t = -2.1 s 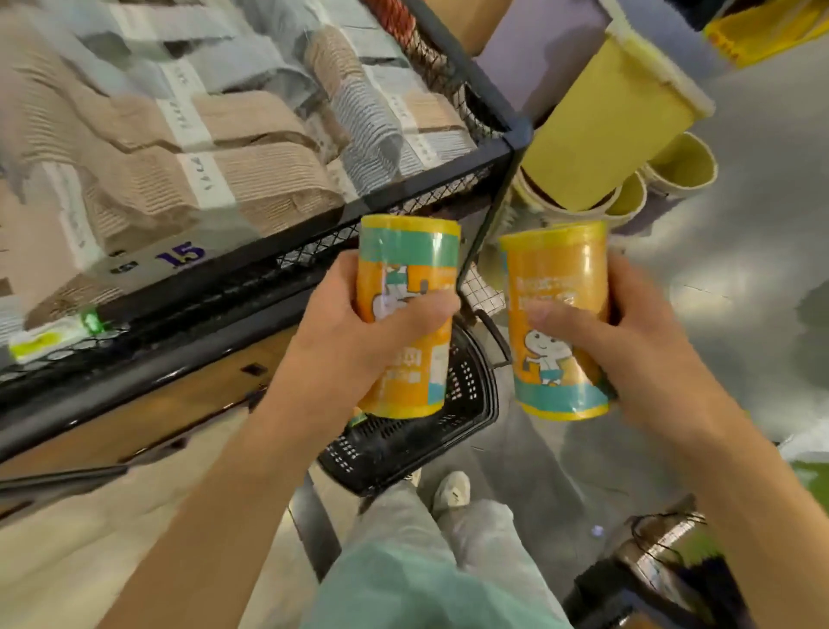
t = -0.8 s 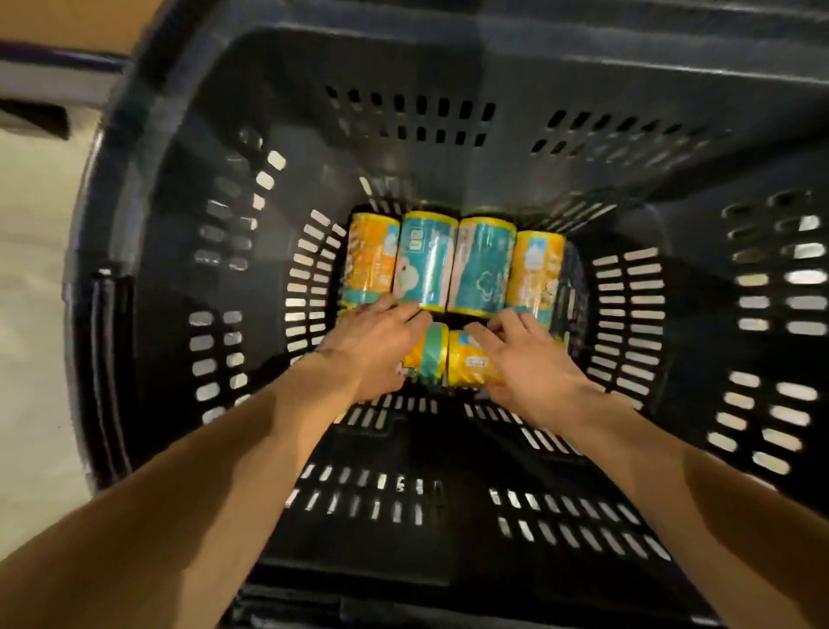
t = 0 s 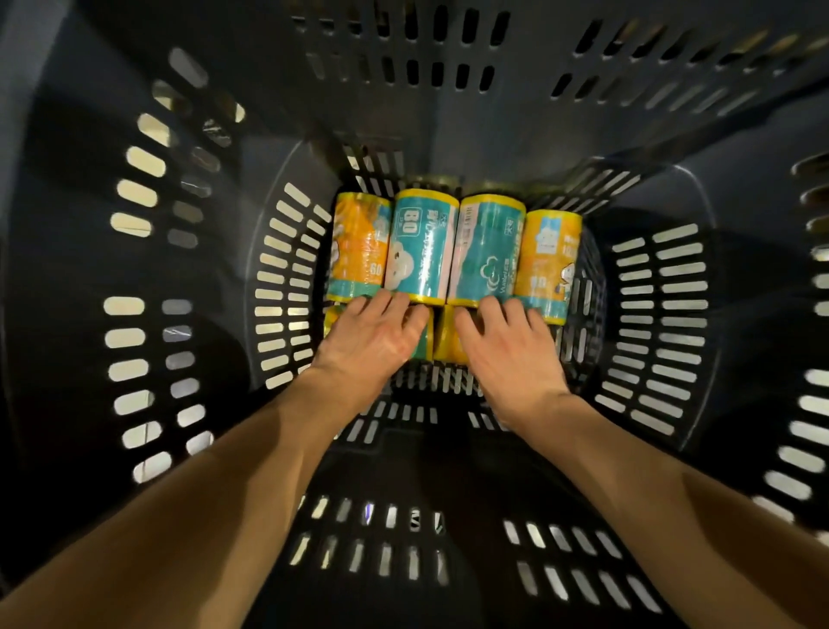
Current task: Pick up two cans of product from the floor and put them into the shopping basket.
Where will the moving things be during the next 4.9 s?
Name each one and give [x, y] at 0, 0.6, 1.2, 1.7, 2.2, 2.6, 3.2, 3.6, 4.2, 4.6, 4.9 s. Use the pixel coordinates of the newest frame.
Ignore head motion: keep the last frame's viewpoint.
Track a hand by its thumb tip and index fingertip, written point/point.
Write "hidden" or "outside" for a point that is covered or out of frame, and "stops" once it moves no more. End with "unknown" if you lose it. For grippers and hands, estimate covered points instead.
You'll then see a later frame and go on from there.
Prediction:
left hand: [377, 362]/[412, 308] [391, 335]/[410, 269] unknown
right hand: [501, 382]/[469, 309] [486, 341]/[472, 288] unknown

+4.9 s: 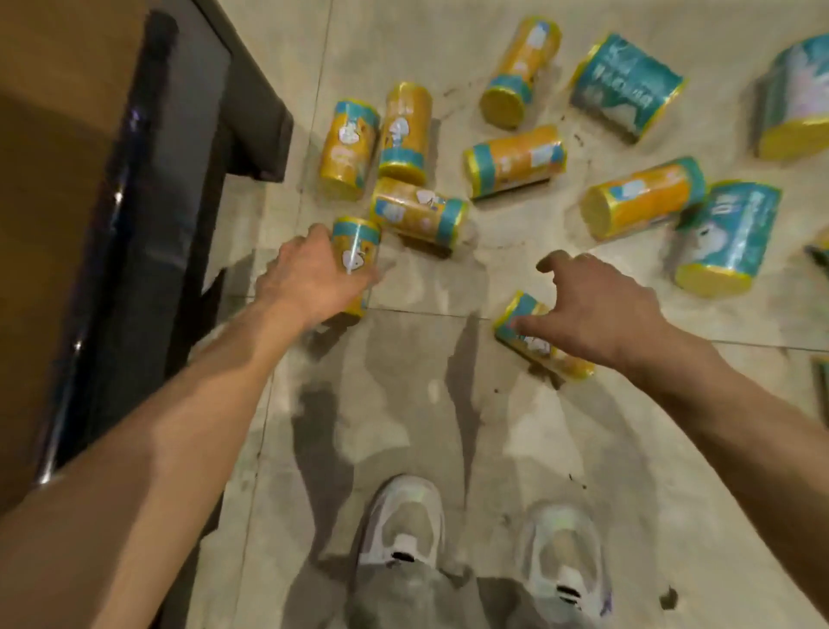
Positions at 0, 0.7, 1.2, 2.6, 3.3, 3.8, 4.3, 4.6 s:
orange can with teal band: [351, 265] [363, 265] [399, 229] hidden hidden hidden hidden hidden
orange can with teal band: [544, 337] [533, 333] [582, 279] hidden hidden hidden hidden hidden
left hand: [387, 269]/[331, 244] [389, 289]/[344, 259] [436, 242]/[380, 183] unknown
right hand: [506, 320]/[541, 266] [504, 352]/[528, 306] [518, 258]/[562, 223] unknown

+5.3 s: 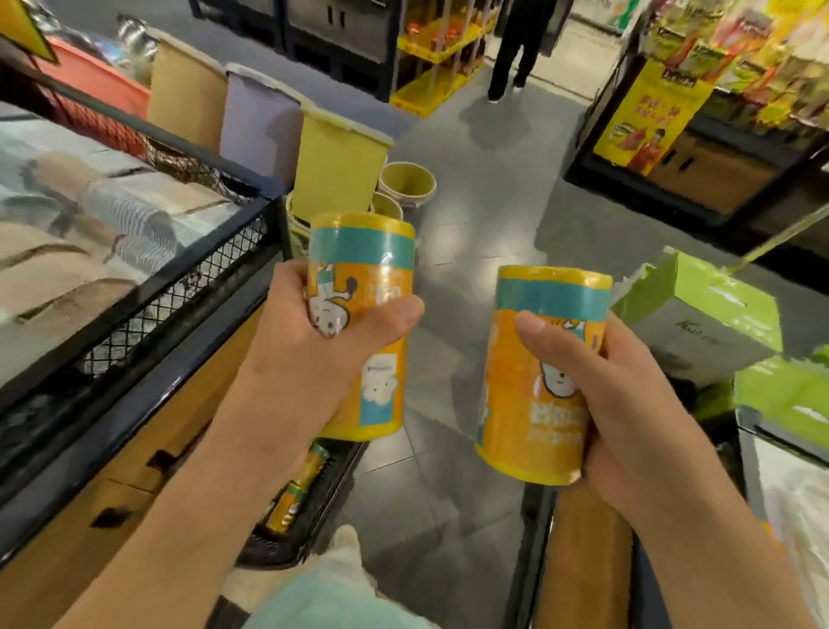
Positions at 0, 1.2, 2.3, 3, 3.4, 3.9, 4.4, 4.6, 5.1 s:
orange can with teal band: [361, 327] [224, 421] [302, 507] [303, 512] [303, 512] [303, 512] hidden hidden hidden
orange can with teal band: [541, 375] [264, 380] [322, 472] [326, 471] [326, 471] [326, 471] hidden hidden hidden
left hand: [417, 316]/[359, 265] [256, 418]/[209, 411] [313, 506]/[292, 492] [296, 517]/[288, 496] [246, 474]/[237, 470] [111, 531]/[78, 556] outside unknown
right hand: [521, 330]/[516, 305] [275, 398]/[245, 378] [323, 484]/[300, 478] [312, 470]/[299, 468] [264, 444]/[256, 447] [143, 492]/[143, 487] outside outside unknown

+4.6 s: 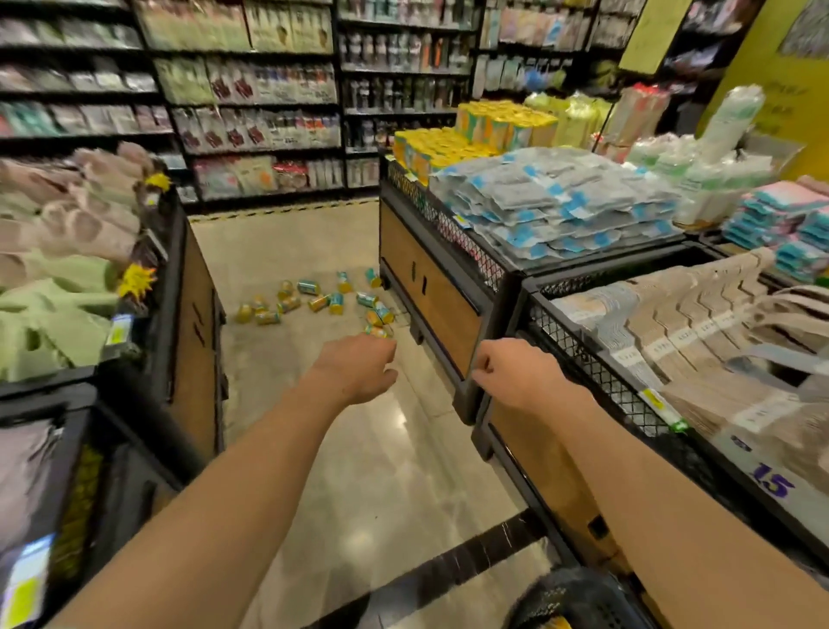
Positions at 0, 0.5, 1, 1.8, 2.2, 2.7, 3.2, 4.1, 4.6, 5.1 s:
left hand: [395, 368]/[385, 358] [315, 310]/[306, 302] [298, 251]/[288, 246] [246, 193]/[241, 194] [247, 178]/[241, 180] [235, 168]/[229, 166] [230, 165]/[227, 162] [269, 305]/[269, 297] [275, 321]/[276, 312] [274, 321]/[271, 315]
right hand: [475, 368]/[479, 369] [382, 296]/[382, 293] [344, 247]/[343, 243] [283, 192]/[284, 192] [279, 178]/[277, 177] [274, 165]/[271, 164] [262, 165]/[261, 164] [286, 291]/[283, 286] [288, 308]/[281, 301] [293, 312]/[285, 304]

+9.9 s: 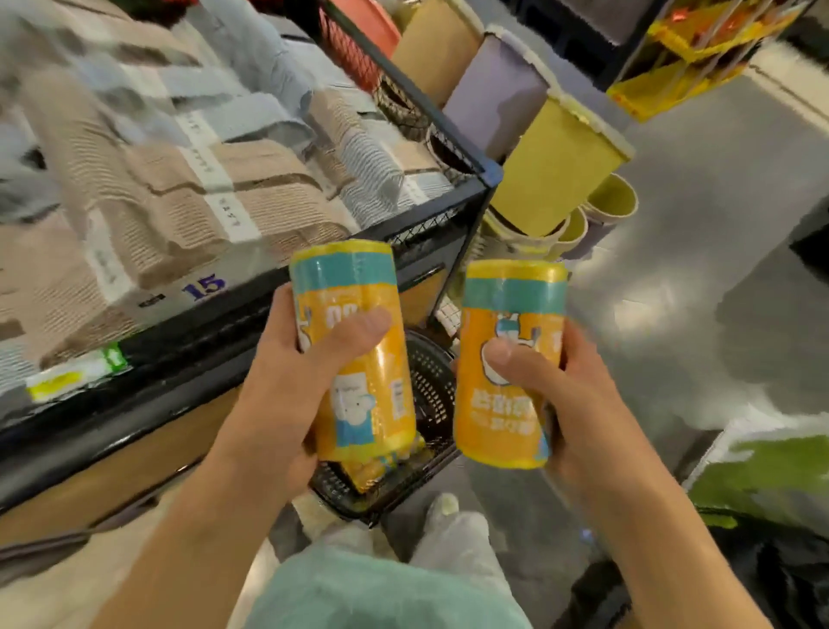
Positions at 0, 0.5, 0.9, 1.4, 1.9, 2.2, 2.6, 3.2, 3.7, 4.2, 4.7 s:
orange can with teal band: [354, 350] [399, 333] [363, 393] [357, 425] [369, 452] [368, 452] [363, 452] [363, 452] hidden hidden hidden
orange can with teal band: [509, 363] [477, 283] [414, 358] [384, 412] [391, 431] [390, 433] [392, 433] [392, 433] hidden hidden hidden
left hand: [385, 327]/[360, 280] [424, 307]/[364, 302] [379, 375]/[340, 375] [376, 436]/[349, 421] [376, 464]/[366, 437] [376, 461]/[364, 434] [376, 451]/[359, 425] [299, 446]/[281, 439] outside unknown
right hand: [486, 361]/[491, 313] [462, 295]/[440, 268] [401, 370]/[393, 346] [393, 430]/[378, 401] [399, 440]/[376, 422] [396, 446]/[376, 424] [383, 439]/[369, 419] [299, 434]/[302, 425] outside unknown

